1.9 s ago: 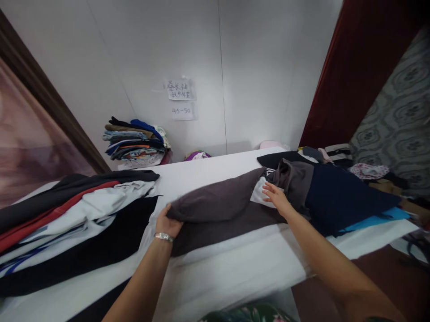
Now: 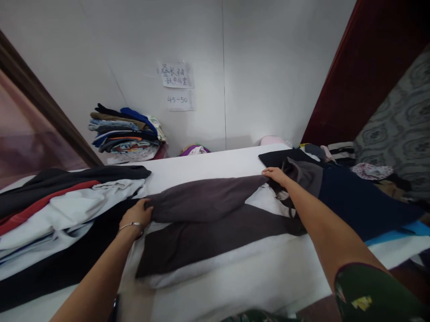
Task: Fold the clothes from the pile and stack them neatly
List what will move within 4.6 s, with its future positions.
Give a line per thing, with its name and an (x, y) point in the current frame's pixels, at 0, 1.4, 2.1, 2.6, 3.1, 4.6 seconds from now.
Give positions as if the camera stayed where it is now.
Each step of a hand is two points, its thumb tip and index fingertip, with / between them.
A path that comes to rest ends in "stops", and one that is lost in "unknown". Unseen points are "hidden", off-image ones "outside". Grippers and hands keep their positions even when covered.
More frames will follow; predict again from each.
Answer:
left hand: (156, 209)/(154, 205) (212, 226)/(214, 214) (215, 227)/(213, 211) (219, 230)/(215, 213) (210, 223)/(212, 212) (185, 208)/(184, 204)
right hand: (263, 174)/(262, 173) (269, 182)/(268, 180) (308, 171)/(319, 169) (269, 183)/(265, 176) (235, 242)/(222, 232) (252, 178)/(249, 171)

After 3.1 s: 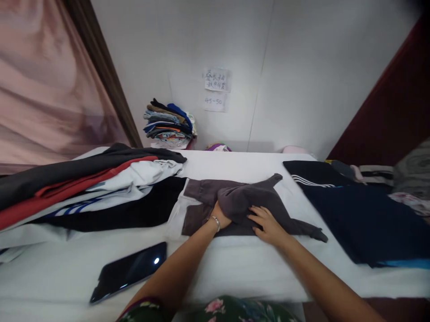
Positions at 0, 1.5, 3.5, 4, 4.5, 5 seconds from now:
grey and white hoodie: (239, 207) (235, 209) (230, 207) stops
left hand: (238, 207)/(239, 199) (216, 191)/(215, 188) (213, 189)/(211, 187) (217, 187)/(216, 185) (223, 189)/(225, 188) (223, 187)/(224, 183)
right hand: (257, 228)/(247, 217) (278, 178)/(276, 171) (323, 238)/(319, 227) (299, 249)/(299, 254) (293, 248)/(286, 240) (277, 238)/(280, 242)

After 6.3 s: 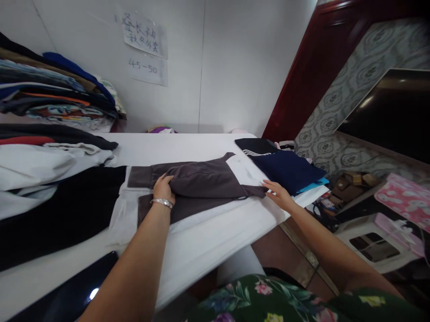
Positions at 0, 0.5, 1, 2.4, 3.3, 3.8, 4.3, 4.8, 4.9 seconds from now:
grey and white hoodie: (193, 190) (194, 190) (191, 188) (230, 190) (233, 192) (236, 190) (237, 190) stops
left hand: (174, 175)/(170, 172) (174, 176)/(169, 173) (168, 175)/(166, 169) (215, 195)/(213, 185) (200, 184)/(202, 181) (207, 174)/(207, 173) (209, 167)/(209, 174) (218, 170)/(222, 177) (214, 173)/(220, 179)
right hand: (266, 192)/(261, 185) (260, 185)/(255, 182) (259, 192)/(252, 187) (264, 174)/(268, 174) (222, 181)/(219, 175) (228, 181)/(223, 179) (235, 177)/(231, 176) (238, 176)/(236, 165) (237, 177)/(235, 164)

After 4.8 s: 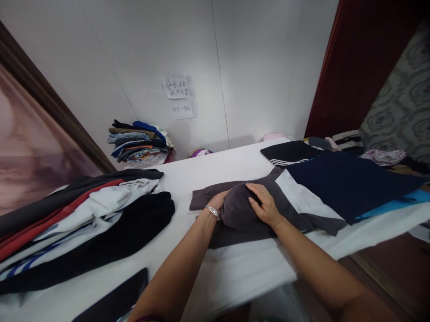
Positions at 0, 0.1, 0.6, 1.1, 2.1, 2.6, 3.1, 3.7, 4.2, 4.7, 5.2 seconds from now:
grey and white hoodie: (257, 210) (257, 210) (255, 211) (254, 209) (242, 209) (241, 212) (241, 209) stops
left hand: (234, 191)/(240, 197) (231, 193)/(238, 200) (233, 198)/(230, 200) (236, 195)/(235, 186) (244, 206)/(238, 194) stops
right hand: (251, 199)/(247, 186) (250, 199)/(246, 185) (242, 204)/(239, 192) (241, 205)/(239, 194) (268, 179)/(269, 175) (281, 192)/(280, 186) (306, 208)/(300, 203) (331, 232)/(319, 214) (326, 206)/(319, 200) (324, 221)/(313, 210) (325, 217)/(313, 204)

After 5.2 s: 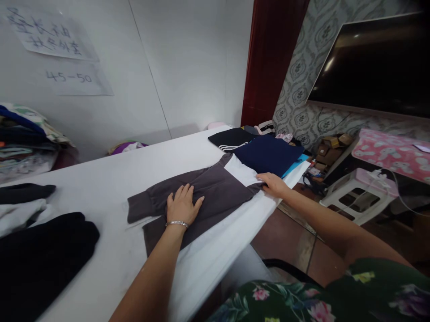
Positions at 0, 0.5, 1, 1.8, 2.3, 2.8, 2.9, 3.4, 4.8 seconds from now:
grey and white hoodie: (199, 199) (200, 199) (199, 204) (206, 202) (212, 201) (213, 200) (213, 199) (193, 206) (188, 216)
right hand: (264, 186)/(256, 179) (269, 186)/(261, 179) (241, 181)/(232, 172) (222, 171)/(222, 168) (206, 195)/(203, 186) (206, 194)/(203, 185) (206, 194)/(203, 185) (192, 203)/(187, 192) (190, 210)/(185, 203)

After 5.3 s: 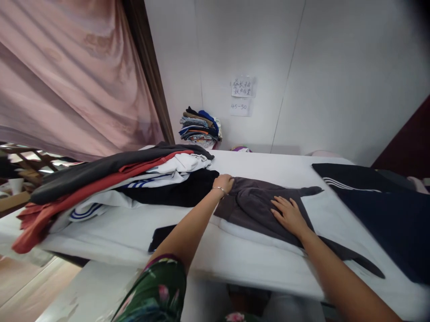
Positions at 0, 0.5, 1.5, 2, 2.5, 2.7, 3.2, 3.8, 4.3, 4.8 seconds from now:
left hand: (233, 180)/(234, 180) (238, 178)/(237, 178) (236, 181)/(231, 177) (253, 187)/(253, 187) (253, 187)/(250, 183) (253, 186)/(246, 181) unknown

